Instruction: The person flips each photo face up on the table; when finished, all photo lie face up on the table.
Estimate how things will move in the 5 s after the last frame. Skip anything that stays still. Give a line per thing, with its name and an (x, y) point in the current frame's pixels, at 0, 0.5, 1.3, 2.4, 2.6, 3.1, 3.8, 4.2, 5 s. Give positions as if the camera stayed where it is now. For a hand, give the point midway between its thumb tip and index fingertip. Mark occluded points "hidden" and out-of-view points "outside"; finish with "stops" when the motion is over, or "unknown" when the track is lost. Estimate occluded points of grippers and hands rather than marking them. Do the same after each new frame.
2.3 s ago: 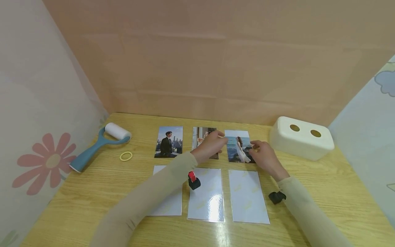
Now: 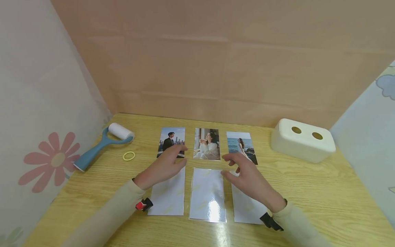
photo of woman among autumn trees: (168, 189) (168, 189) (168, 189) (168, 189) (168, 189) (168, 190) (169, 188) (172, 187) (177, 184)
left hand: (189, 155) (176, 160) (168, 164) (162, 162) (160, 161) (159, 159) (159, 153) (162, 153) (170, 161)
right hand: (225, 167) (213, 178) (191, 195) (185, 203) (185, 203) (185, 203) (181, 195) (179, 180) (181, 172)

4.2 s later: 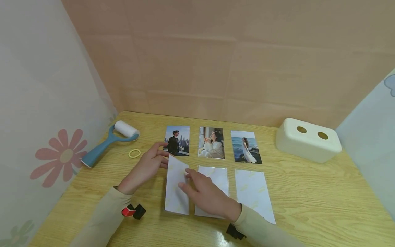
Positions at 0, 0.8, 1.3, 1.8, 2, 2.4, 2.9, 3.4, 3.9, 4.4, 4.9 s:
photo of woman among autumn trees: (178, 185) (182, 182) (184, 181) (183, 176) (183, 175) (183, 173) (183, 169) (182, 171) (175, 178) (171, 180) (171, 181)
left hand: (168, 151) (175, 158) (177, 159) (175, 157) (174, 158) (173, 156) (170, 152) (167, 152) (163, 157) (160, 160) (160, 162)
right hand: (184, 177) (186, 170) (192, 165) (197, 161) (197, 160) (197, 160) (199, 160) (200, 165) (193, 173) (187, 177) (186, 178)

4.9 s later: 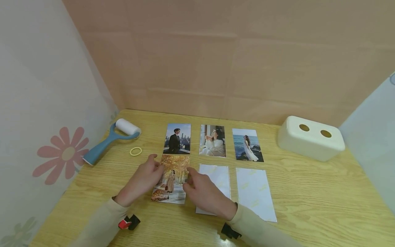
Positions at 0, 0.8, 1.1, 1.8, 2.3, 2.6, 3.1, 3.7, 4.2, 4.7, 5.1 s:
left hand: (161, 160) (160, 160) (169, 160) (193, 165) (199, 165) (200, 165) (204, 167) (205, 167) (205, 165) (205, 163) (204, 159)
right hand: (187, 176) (188, 178) (190, 174) (207, 182) (219, 189) (225, 190) (231, 198) (232, 201) stops

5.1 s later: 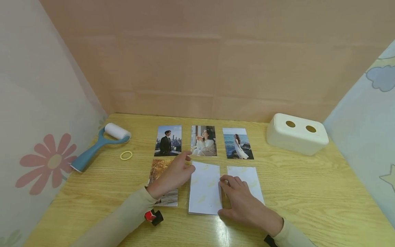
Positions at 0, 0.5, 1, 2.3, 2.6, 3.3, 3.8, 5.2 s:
photo of man holding vinyl record: (205, 187) (209, 186) (214, 183) (222, 181) (221, 181) (215, 177) (211, 177) (204, 186)
left hand: (195, 159) (194, 154) (203, 160) (205, 170) (206, 172) (200, 167) (197, 167) (191, 180)
right hand: (221, 200) (220, 184) (220, 174) (237, 164) (238, 164) (233, 167) (230, 171) (221, 181)

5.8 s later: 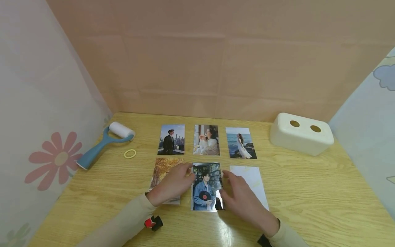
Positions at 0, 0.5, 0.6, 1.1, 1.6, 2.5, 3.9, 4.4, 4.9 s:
left hand: (196, 170) (205, 175) (207, 176) (216, 180) (229, 181) (238, 181) (244, 175) (243, 166) (239, 159)
right hand: (225, 182) (225, 182) (226, 182) (238, 185) (248, 189) (269, 200) (266, 203) (262, 193) (260, 180)

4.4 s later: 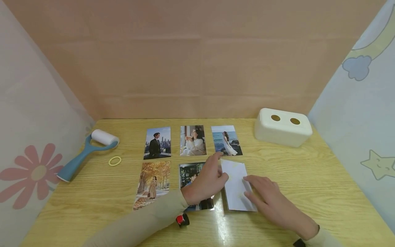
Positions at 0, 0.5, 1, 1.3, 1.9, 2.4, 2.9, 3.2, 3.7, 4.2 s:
photo of man with umbrella: (238, 185) (239, 184) (239, 183) (238, 181) (239, 174) (239, 173) (237, 173) (238, 172) (238, 176) (238, 180)
right hand: (248, 188) (245, 176) (242, 175) (244, 172) (252, 166) (253, 167) (256, 169) (258, 168) (257, 173) (256, 177)

